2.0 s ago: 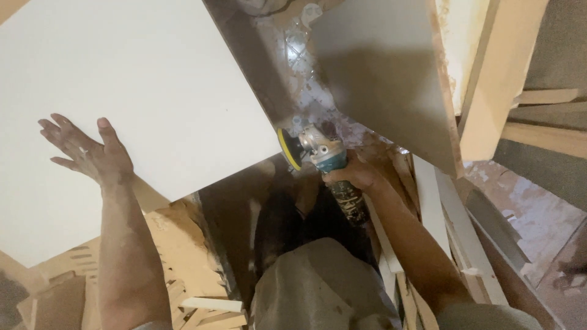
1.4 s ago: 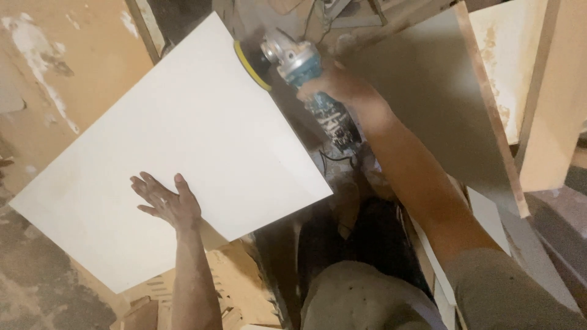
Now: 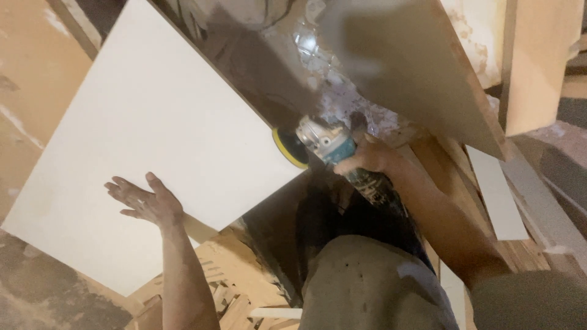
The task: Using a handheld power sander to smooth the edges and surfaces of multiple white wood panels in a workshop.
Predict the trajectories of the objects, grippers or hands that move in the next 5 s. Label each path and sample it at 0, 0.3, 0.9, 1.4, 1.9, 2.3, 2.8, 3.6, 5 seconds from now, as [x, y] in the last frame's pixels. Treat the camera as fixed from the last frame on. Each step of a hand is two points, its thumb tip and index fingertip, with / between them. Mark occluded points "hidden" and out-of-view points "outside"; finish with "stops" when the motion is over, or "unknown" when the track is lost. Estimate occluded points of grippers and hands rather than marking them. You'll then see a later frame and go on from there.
white rectangular wood panel: [142, 156] [154, 155] [147, 155] [150, 154] [136, 179] [118, 171] [128, 173] [127, 182] [129, 178]
teal power sander with yellow disc: [343, 154] [247, 37] [311, 121] [367, 182] [367, 181] [335, 160] [359, 156] [321, 183] [298, 197]
left hand: [146, 174]/[113, 179] [149, 176]/[114, 179] [144, 175]/[111, 179] [146, 175]/[113, 180] [248, 196]/[243, 164] [214, 180]/[177, 155] [178, 181]/[144, 166] [176, 187]/[138, 175] [179, 186]/[132, 177]
right hand: [336, 171]/[331, 142] [240, 58]/[245, 47] [307, 140]/[311, 97] [360, 198]/[355, 181] [351, 188]/[351, 175] [323, 162]/[318, 165] [364, 157]/[350, 145] [317, 184]/[316, 185] [296, 198]/[293, 188]

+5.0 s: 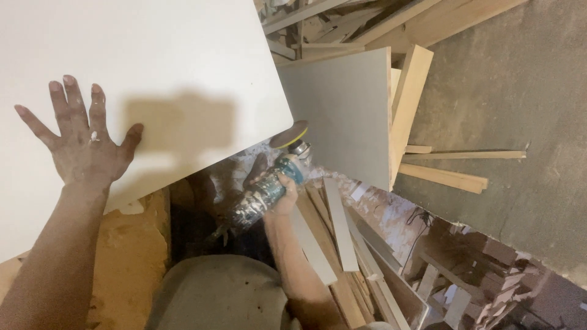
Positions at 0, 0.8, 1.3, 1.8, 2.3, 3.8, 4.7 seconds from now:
white rectangular wood panel: [83, 82] [86, 89] [90, 81] [109, 72] [117, 78] [86, 171] [106, 172]
teal power sander with yellow disc: [277, 179] [320, 159] [312, 174] [275, 180] [330, 143] [326, 149] [326, 112]
left hand: [143, 126]/[96, 83] [140, 130]/[95, 81] [147, 126]/[106, 90] [146, 126]/[107, 87] [145, 127]/[108, 90] [226, 260]/[230, 230] [137, 115]/[72, 115]
right hand: [279, 177]/[271, 171] [316, 165]/[310, 155] [309, 176]/[299, 173] [266, 179]/[262, 177] [325, 129]/[315, 131] [322, 153]/[315, 145] [328, 125]/[315, 117]

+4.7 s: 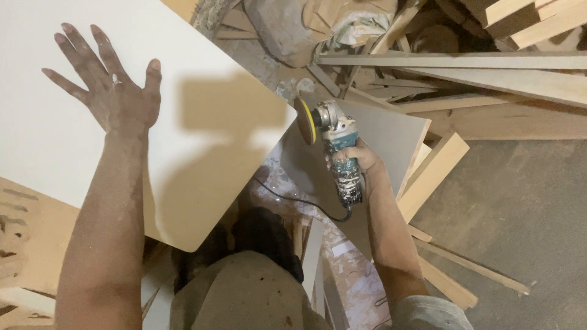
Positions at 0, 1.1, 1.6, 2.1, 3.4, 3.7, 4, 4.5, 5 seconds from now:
white rectangular wood panel: [96, 96] [105, 104] [113, 117] [119, 121] hidden [113, 132] [91, 83] [86, 75] [71, 66]
teal power sander with yellow disc: [341, 147] [318, 167] [320, 164] [354, 124] [348, 130] [354, 116] [325, 160] [307, 171] [342, 111]
left hand: [158, 60]/[92, 27] [159, 57]/[94, 26] [160, 59]/[105, 35] [160, 62]/[120, 51] unknown
right hand: [337, 159]/[328, 147] [314, 171]/[306, 169] [312, 166]/[306, 170] [345, 138]/[337, 124] [342, 140]/[333, 121] [353, 128]/[340, 116] [318, 166]/[310, 163] [300, 172]/[295, 166] [339, 128]/[337, 111]

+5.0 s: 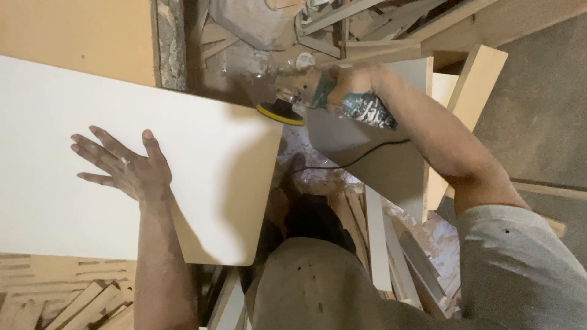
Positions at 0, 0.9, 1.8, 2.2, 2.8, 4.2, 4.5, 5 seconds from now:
white rectangular wood panel: [92, 170] [58, 166] outside outside outside outside outside outside
teal power sander with yellow disc: [328, 93] [349, 197] [386, 226] [385, 223] [391, 40] hidden hidden hidden
left hand: [144, 130]/[90, 129] [138, 126]/[85, 125] [223, 97]/[193, 43] outside unknown
right hand: [330, 114]/[326, 93] [347, 203]/[335, 194] [385, 233]/[376, 219] [386, 231]/[375, 206] [380, 46]/[373, 32] unknown

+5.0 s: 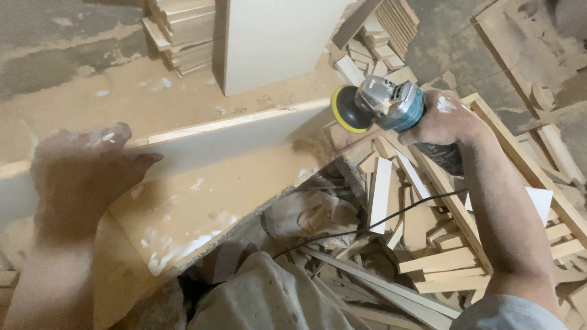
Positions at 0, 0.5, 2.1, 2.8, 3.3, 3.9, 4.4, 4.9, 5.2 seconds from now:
white rectangular wood panel: [147, 160] [142, 160] hidden [177, 149] [157, 162] [163, 163] [171, 153] [159, 154] [165, 152]
teal power sander with yellow disc: [404, 110] [363, 107] [428, 103] [337, 95] [214, 106] outside [239, 113] [357, 93] [289, 102]
right hand: [401, 141]/[409, 122] [368, 145]/[371, 115] [419, 131]/[416, 106] [333, 131]/[339, 97] [234, 151]/[233, 111] [17, 218]/outside [260, 156]/[251, 116] [357, 131]/[365, 104] [298, 146]/[295, 103]

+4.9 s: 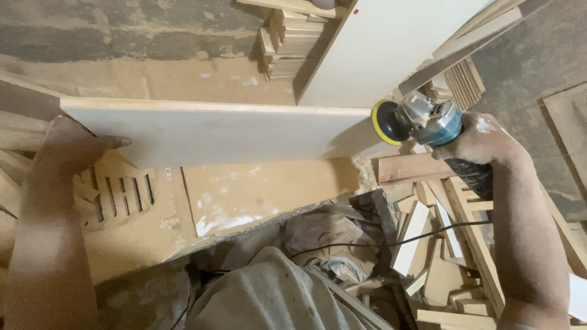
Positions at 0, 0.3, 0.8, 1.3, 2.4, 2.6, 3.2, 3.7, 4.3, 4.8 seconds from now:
white rectangular wood panel: [248, 135] [260, 132] [278, 141] [268, 131] [258, 125] [228, 147] [197, 215] [230, 217] [262, 175] [278, 176]
teal power sander with yellow disc: [440, 126] [387, 116] [128, 90] [378, 112] [329, 324] outside outside outside outside outside
left hand: [130, 144]/[109, 124] [138, 142]/[118, 140] [140, 134]/[137, 118] [136, 138]/[121, 132] [279, 108]/[257, 84] [244, 115]/[218, 91] [139, 209]/[102, 206] [192, 253]/[188, 257] [260, 234]/[252, 253] [267, 196]/[271, 171]
right hand: [434, 157]/[444, 139] [385, 152]/[390, 119] [169, 132]/[167, 92] [382, 146]/[390, 120] [324, 319]/[327, 313] outside outside outside outside outside/[277, 326]

